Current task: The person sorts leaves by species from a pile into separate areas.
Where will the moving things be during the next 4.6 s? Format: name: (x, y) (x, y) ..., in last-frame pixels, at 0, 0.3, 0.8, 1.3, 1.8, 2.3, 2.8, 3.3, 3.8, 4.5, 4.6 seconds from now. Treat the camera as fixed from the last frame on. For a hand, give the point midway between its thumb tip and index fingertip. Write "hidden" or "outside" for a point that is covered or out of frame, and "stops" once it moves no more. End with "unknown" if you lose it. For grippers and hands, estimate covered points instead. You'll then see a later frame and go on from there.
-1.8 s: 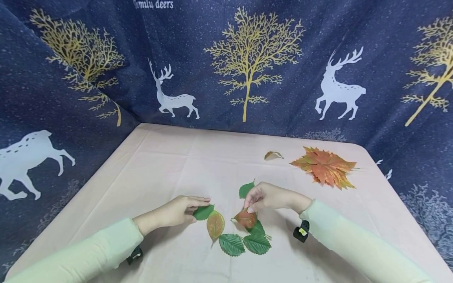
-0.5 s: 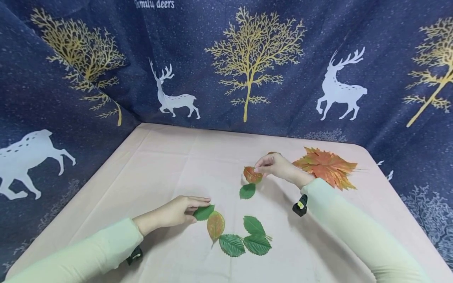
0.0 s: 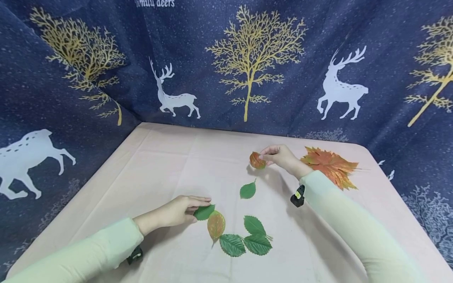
red-orange leaf: (257, 160) (259, 153) stops
right hand: (259, 156) (262, 150) (262, 146) (263, 147) (267, 144) (267, 144) (264, 148) (257, 153) (253, 157) (242, 169) (240, 172)

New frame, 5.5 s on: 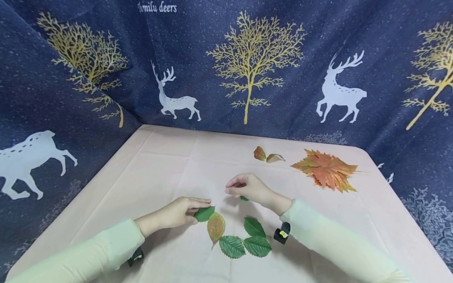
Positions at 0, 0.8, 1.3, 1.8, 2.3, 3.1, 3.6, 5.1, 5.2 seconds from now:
yellow-orange leaf: (216, 227) (216, 227) (215, 228) (215, 228) (215, 225) (217, 217) (219, 208) (237, 173) (239, 172)
right hand: (225, 190) (213, 213) (213, 222) (214, 225) (215, 222) (216, 217) (217, 208) (238, 174) (239, 172)

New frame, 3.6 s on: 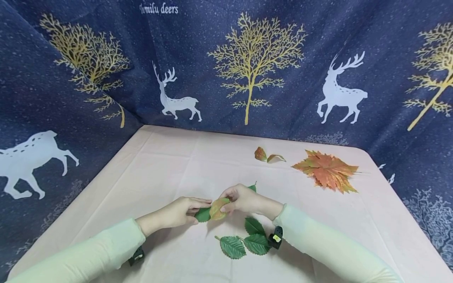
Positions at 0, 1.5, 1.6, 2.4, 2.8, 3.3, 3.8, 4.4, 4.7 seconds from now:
yellow-orange leaf: (219, 208) (238, 173) (240, 172) (253, 161) (256, 157) (256, 153) (255, 153) (254, 156) (250, 157)
right hand: (217, 209) (239, 174) (240, 173) (253, 159) (256, 155) (256, 150) stops

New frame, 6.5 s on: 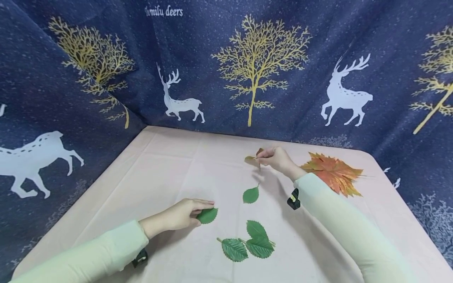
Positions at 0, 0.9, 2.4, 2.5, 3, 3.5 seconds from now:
small green leaf: (251, 195) (251, 195) (249, 198) (249, 198) (246, 198) (240, 191)
right hand: (256, 160) (249, 183) (252, 197) (252, 197) (249, 195) (244, 188)

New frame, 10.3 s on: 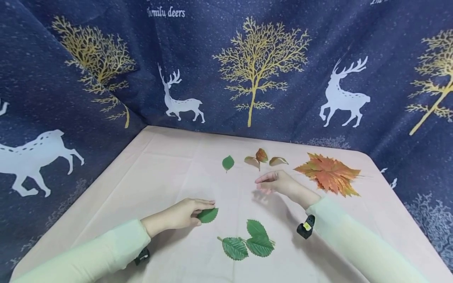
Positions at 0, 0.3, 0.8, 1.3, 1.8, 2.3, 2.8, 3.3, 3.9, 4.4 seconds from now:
green serrated leaf: (257, 230) (257, 230) (257, 230) (257, 230) (257, 230) (256, 228) (255, 219) (254, 211) (250, 197) (245, 189)
right hand: (256, 185) (258, 197) (259, 210) (257, 219) (257, 224) (257, 224) (257, 215) (257, 208) (253, 194) (249, 185)

